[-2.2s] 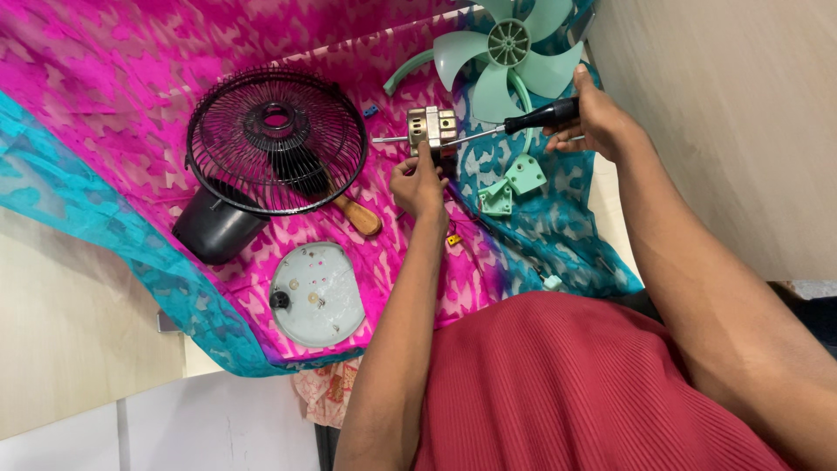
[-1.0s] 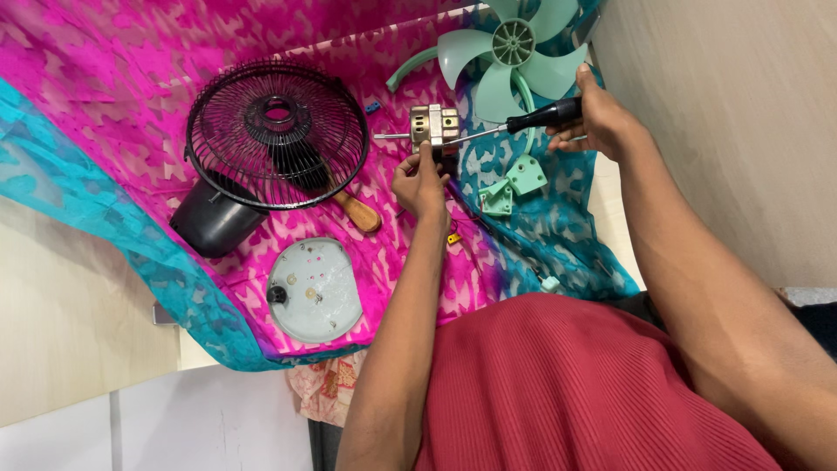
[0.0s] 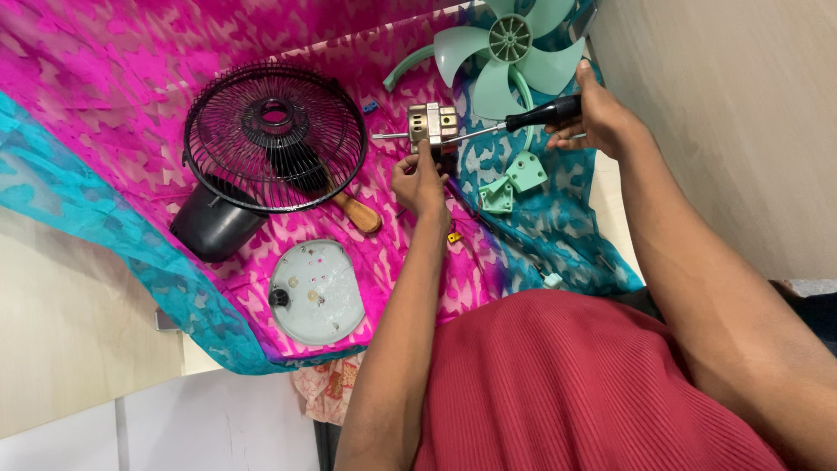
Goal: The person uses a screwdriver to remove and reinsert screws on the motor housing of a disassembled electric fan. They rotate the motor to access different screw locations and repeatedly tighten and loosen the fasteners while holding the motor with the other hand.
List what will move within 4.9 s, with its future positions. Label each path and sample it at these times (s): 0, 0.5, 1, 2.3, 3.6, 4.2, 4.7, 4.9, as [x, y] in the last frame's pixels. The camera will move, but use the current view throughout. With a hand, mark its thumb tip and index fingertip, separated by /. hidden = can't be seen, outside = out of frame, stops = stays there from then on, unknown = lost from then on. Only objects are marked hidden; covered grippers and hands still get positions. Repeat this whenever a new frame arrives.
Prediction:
left hand: [425, 140]/[422, 158] [425, 141]/[422, 159] [425, 139]/[424, 159] [424, 137]/[423, 161] [424, 158]/[401, 147] [412, 149]/[405, 156] stops
right hand: [588, 61]/[552, 116] [588, 58]/[550, 117] [587, 60]/[552, 117] [585, 57]/[549, 116] [541, 78]/[537, 109] stops

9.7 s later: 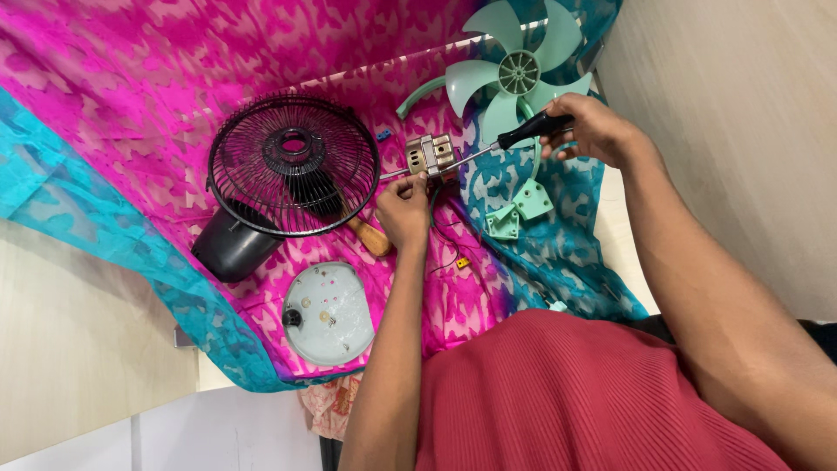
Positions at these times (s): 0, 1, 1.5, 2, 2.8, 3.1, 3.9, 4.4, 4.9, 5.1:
right hand: [553, 106]/[545, 116] [555, 109]/[562, 144] [548, 110]/[541, 135] [562, 102]/[553, 147] [547, 119]/[544, 121] [543, 108]/[551, 134] [558, 109]/[544, 142] stops

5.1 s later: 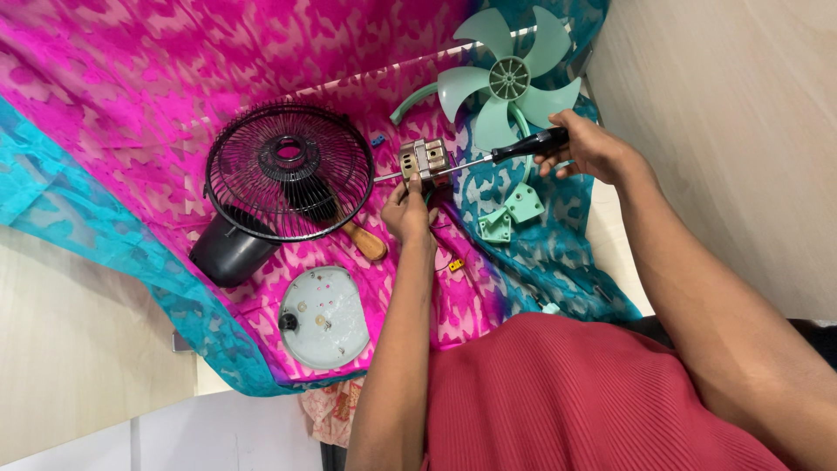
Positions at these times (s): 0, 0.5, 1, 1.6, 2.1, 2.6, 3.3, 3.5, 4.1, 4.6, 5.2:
black-handled screwdriver: [500, 154] [499, 156] [498, 154] [500, 157] [499, 157] [499, 158] [498, 159] [498, 157] [496, 152] [491, 155] [497, 122]
metal fan motor: [424, 161] [423, 162] [421, 161] [422, 161] [422, 161] [422, 162] [421, 163] [422, 162] [422, 166] [418, 166] [414, 141]
right hand: [555, 115]/[538, 151] [554, 120]/[537, 151] [546, 127]/[535, 141] [547, 130]/[536, 146] [546, 129]/[536, 146] [546, 129]/[534, 148] [545, 129]/[534, 149] [546, 129]/[534, 148] [534, 111]/[543, 132] [533, 123]/[529, 125] [543, 102]/[544, 125]

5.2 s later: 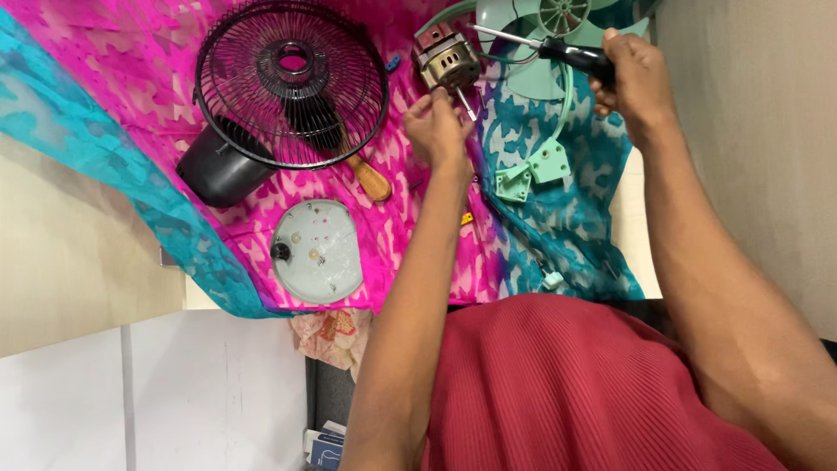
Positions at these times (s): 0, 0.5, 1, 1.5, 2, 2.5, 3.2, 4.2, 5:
black-handled screwdriver: [549, 48] [588, 57] [593, 54] [568, 57] [567, 69] [563, 91] [562, 93] [576, 92] [565, 100]
metal fan motor: [446, 59] [448, 58] [483, 86] [480, 103] [476, 96] [474, 94] [476, 94] [470, 99] [472, 103]
left hand: [440, 89]/[431, 99] [491, 66]/[413, 73] [492, 120]/[470, 69] [483, 133]/[472, 64] [488, 130]/[465, 60] [484, 136]/[462, 60] [484, 137]/[462, 63] [479, 114]/[449, 83] [485, 133]/[478, 114]
right hand: [610, 31]/[603, 61] [654, 12]/[647, 51] outside/[646, 32] outside/[632, 15] [650, 14]/[629, 40] [639, 45]/[617, 64] [637, 47]/[618, 65] [612, 65]/[622, 69] [601, 74]/[612, 77]

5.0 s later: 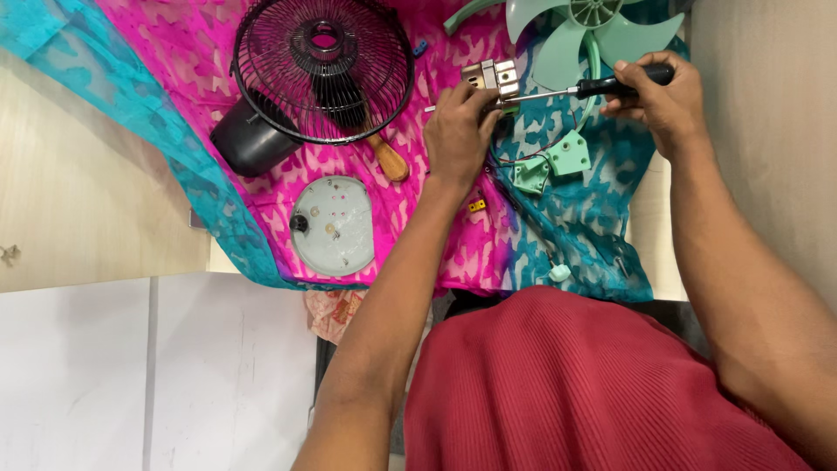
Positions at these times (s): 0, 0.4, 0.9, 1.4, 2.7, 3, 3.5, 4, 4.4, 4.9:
black-handled screwdriver: [585, 89] [586, 90] [585, 94] [579, 91] [574, 99] [581, 103] [589, 98] [594, 93] [648, 41] [562, 52]
metal fan motor: [490, 84] [491, 80] [491, 80] [489, 85] [494, 86] [504, 83] [511, 81] [512, 83] [481, 77] [498, 83]
left hand: [501, 114]/[496, 94] [492, 107]/[492, 106] [485, 107]/[491, 101] [479, 112]/[486, 103] [499, 126]/[485, 57] [511, 124]/[513, 45] [510, 123]/[516, 50] [497, 131]/[521, 47] [486, 119]/[447, 60] [484, 90]/[448, 95]
right hand: [622, 64]/[634, 68] [622, 73]/[637, 68] [624, 85]/[638, 76] [614, 86]/[619, 69] [615, 101]/[611, 87] [623, 101]/[618, 94] [632, 85]/[627, 90] [638, 75]/[637, 84] outside/[690, 5] [519, 76]/[542, 58]

